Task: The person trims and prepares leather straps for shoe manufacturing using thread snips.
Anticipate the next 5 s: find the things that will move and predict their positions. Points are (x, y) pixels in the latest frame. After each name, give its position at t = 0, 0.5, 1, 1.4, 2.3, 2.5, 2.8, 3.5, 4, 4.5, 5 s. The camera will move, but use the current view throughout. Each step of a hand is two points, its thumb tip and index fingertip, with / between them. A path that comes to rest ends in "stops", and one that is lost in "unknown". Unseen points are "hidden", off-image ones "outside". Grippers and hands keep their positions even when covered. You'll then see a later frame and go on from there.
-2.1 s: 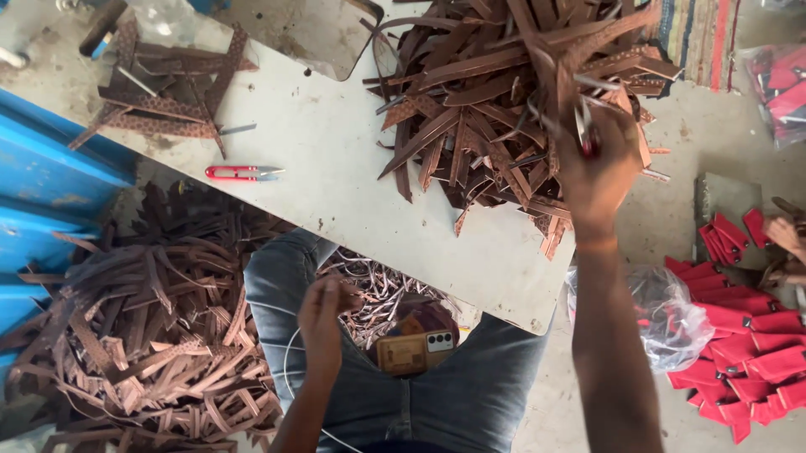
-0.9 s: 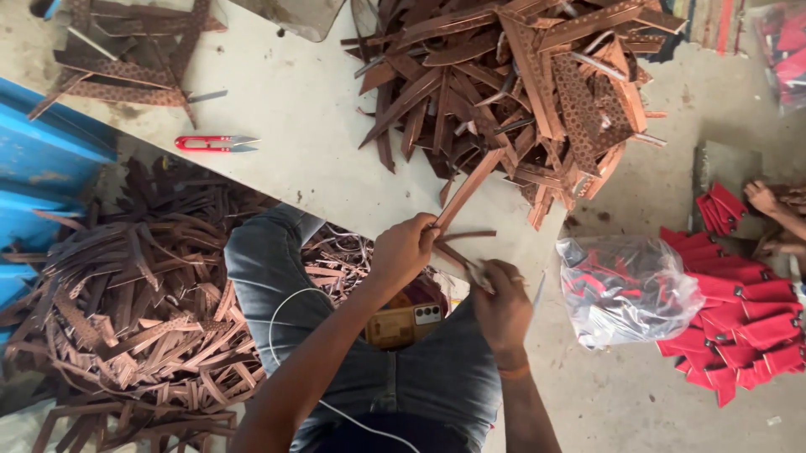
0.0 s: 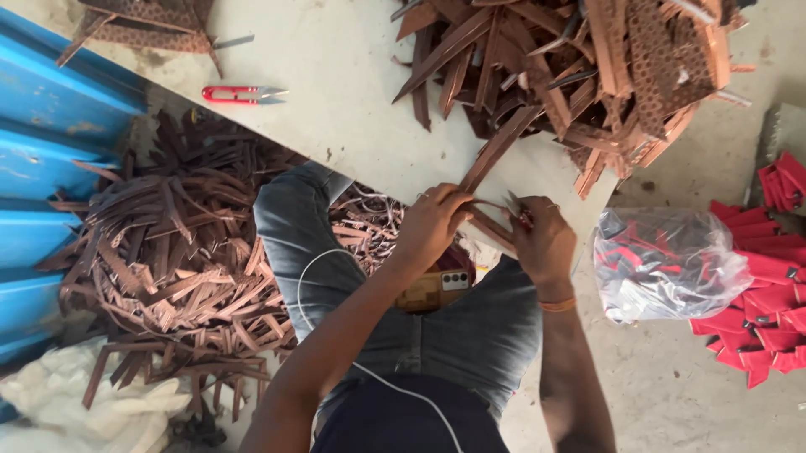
red thread snips: (520, 214) (506, 226) (482, 210) (475, 210) (474, 205) (472, 203) (477, 202) (469, 198) (480, 206) stops
left hand: (472, 216)/(468, 199) (465, 210)/(468, 199) (462, 192)/(454, 195) (465, 196)/(458, 196) (456, 204)/(456, 188) (455, 196)/(453, 188) (453, 197)/(452, 190) (456, 199)/(454, 192) (457, 198)/(452, 195) (446, 196)/(447, 194) (445, 201)/(442, 200)
right hand: (511, 213)/(521, 203) (480, 222)/(481, 213) (483, 213)/(486, 200) (474, 209)/(475, 198) (479, 204)/(476, 196) (478, 206)/(477, 198) (483, 207)/(482, 195) (473, 201)/(474, 192) (479, 205)/(481, 197) (478, 213)/(481, 202) (473, 215)/(481, 205)

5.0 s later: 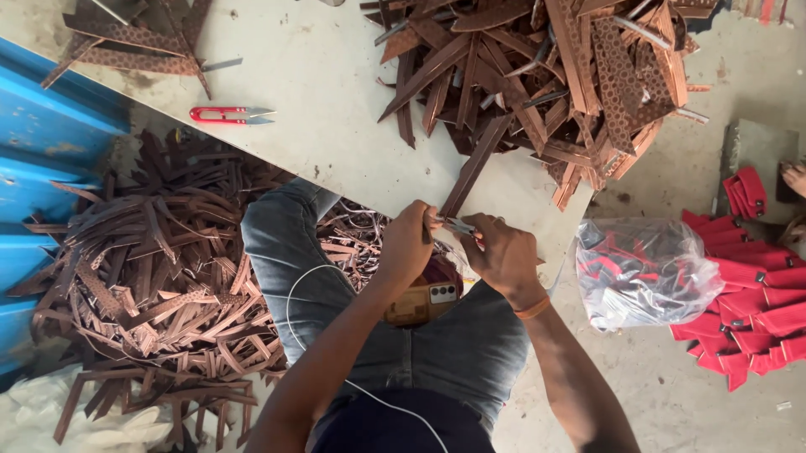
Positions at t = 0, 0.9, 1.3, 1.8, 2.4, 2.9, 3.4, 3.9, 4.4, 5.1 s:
red thread snips: (462, 228) (460, 228) (475, 237) (453, 285) (601, 82) (502, 256) (493, 211) (474, 222) (479, 229) (465, 223)
brown V-shaped leather strap: (453, 204) (451, 199) (455, 206) (398, 236) (84, 203) hidden hidden hidden hidden hidden
brown V-shaped leather strap: hidden hidden hidden hidden (576, 1) (446, 188) (454, 183) (453, 190) stops
left hand: (433, 219)/(430, 218) (414, 207)/(424, 216) (312, 220)/(320, 221) (388, 260)/(393, 266) (340, 243)/(350, 235) (413, 223)/(412, 210) (451, 219)/(446, 200) (447, 226)/(446, 206) (446, 210)/(445, 211) (445, 222)/(447, 214)
right hand: (460, 232)/(468, 223) (454, 231)/(464, 220) (462, 236)/(479, 217) (453, 290)/(446, 272) (589, 82)/(614, 54) (496, 257)/(496, 230) (491, 215)/(491, 188) (455, 222)/(453, 220) (470, 232)/(479, 205) (466, 224)/(464, 214)

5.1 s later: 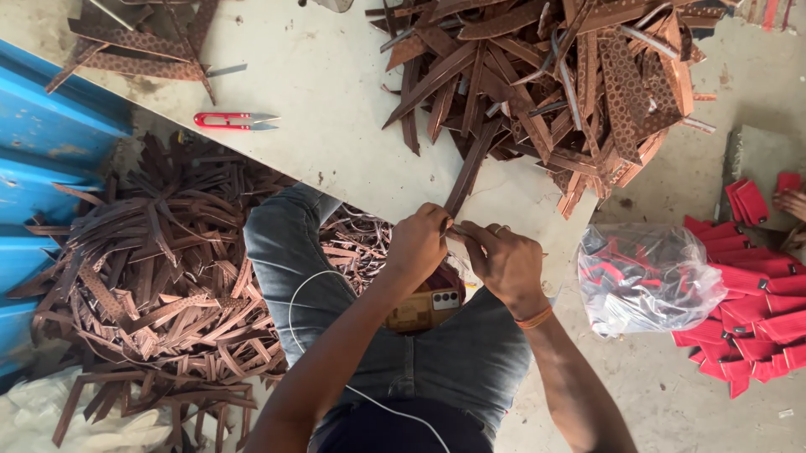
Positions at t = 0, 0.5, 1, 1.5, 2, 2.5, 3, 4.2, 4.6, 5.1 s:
left hand: (443, 232)/(445, 223) (440, 219)/(442, 217) (444, 222)/(442, 219) (439, 237)/(441, 221) (437, 228)/(441, 217) (435, 226)/(438, 213) (430, 233)/(435, 218) (425, 214)/(432, 218) stops

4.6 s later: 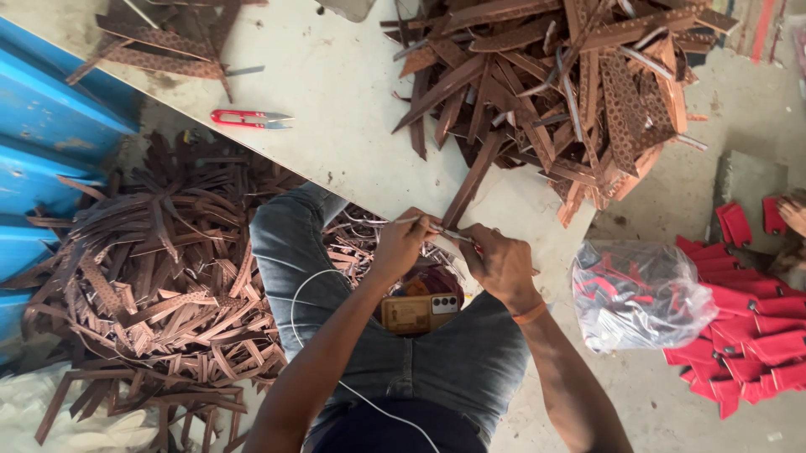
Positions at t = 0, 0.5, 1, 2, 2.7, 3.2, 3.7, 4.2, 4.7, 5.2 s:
red thread snips: (460, 237) (458, 235) (455, 233) (451, 231) (451, 232) (460, 236) (446, 270) (571, 223) (621, 45) (488, 227)
brown V-shaped leather strap: (453, 215) (452, 215) (452, 212) (446, 213) (443, 209) (442, 209) (416, 241) (188, 227) hidden hidden
brown V-shaped leather strap: hidden hidden hidden hidden hidden hidden hidden hidden (590, 22) (472, 200)
left hand: (426, 217)/(436, 223) (427, 217)/(437, 222) (423, 217)/(433, 223) (422, 226)/(424, 220) (409, 213)/(420, 215) (394, 216)/(408, 217) (363, 235)/(371, 244) (213, 259)/(245, 252) (345, 253)/(358, 249) (388, 251)/(394, 246)
right hand: (458, 239)/(469, 237) (457, 237)/(465, 235) (453, 235)/(460, 232) (447, 234)/(454, 231) (447, 235)/(456, 229) (447, 238)/(463, 225) (442, 275)/(442, 252) (553, 214)/(559, 208) (610, 52)/(625, 29) (489, 224)/(492, 212)

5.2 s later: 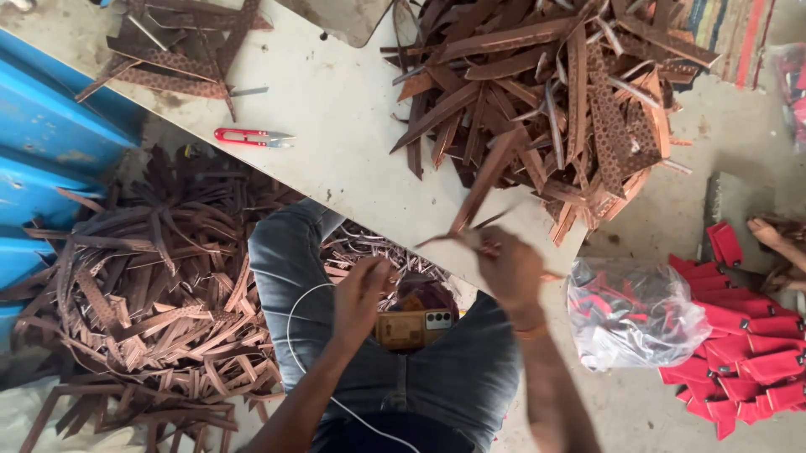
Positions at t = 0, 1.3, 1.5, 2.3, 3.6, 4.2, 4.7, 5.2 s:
red thread snips: (481, 245) (483, 263) (475, 268) (471, 259) (471, 260) (472, 261) (464, 260) (453, 255)
brown V-shaped leather strap: (465, 219) (457, 231) (461, 232) (456, 227) (455, 230) (454, 231) (452, 235) (447, 235)
left hand: (383, 270)/(390, 264) (446, 248)/(444, 247) (447, 246)/(446, 247) (443, 240)/(439, 241) (436, 238)/(436, 246) (434, 246)/(436, 244) (427, 235)/(426, 244) (408, 241)/(417, 250)
right hand: (482, 243)/(485, 231) (473, 266)/(483, 243) (468, 266)/(474, 251) (467, 259)/(469, 246) (467, 261)/(469, 252) (465, 259)/(469, 249) (460, 261)/(464, 254) (452, 253)/(455, 250)

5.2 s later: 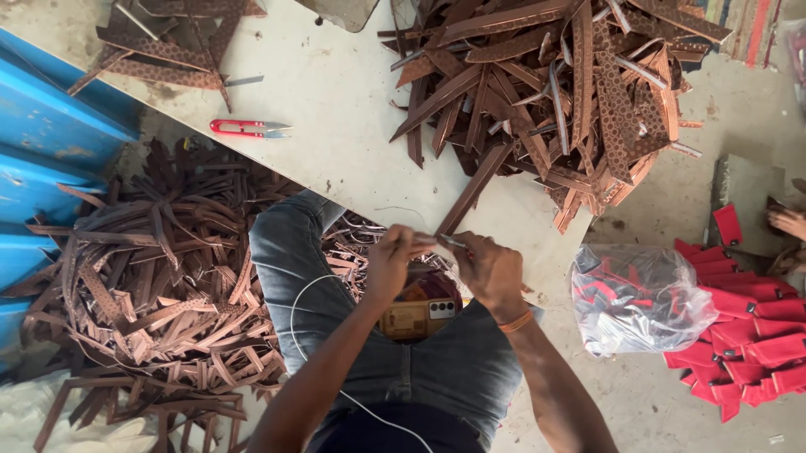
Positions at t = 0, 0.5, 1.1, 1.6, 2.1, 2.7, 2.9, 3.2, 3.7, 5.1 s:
red thread snips: (456, 244) (459, 253) (569, 224) (604, 149) (534, 218) (475, 257) (473, 258) (481, 258) (492, 237) (458, 237)
brown V-shaped leather strap: (450, 224) (441, 230) (198, 239) (178, 238) stops
brown V-shaped leather strap: hidden hidden hidden (535, 63) (463, 246) (445, 225) (445, 219) (449, 217) (446, 216) (450, 211)
left hand: (409, 231)/(420, 239) (393, 256)/(383, 261) (245, 265)/(257, 247) (354, 258)/(363, 248) (473, 258)/(478, 246) (427, 230)/(423, 213) (441, 243)/(438, 231) (450, 255)/(455, 235) (448, 242)/(442, 227) (444, 237)/(443, 227)
right hand: (454, 242)/(458, 239) (452, 263)/(464, 247) (548, 201)/(557, 203) (585, 143)/(605, 127) (548, 230)/(535, 212) (476, 262)/(472, 244) (473, 259)/(474, 243) (475, 256)/(479, 242) (497, 237)/(493, 227) (461, 238)/(459, 230)

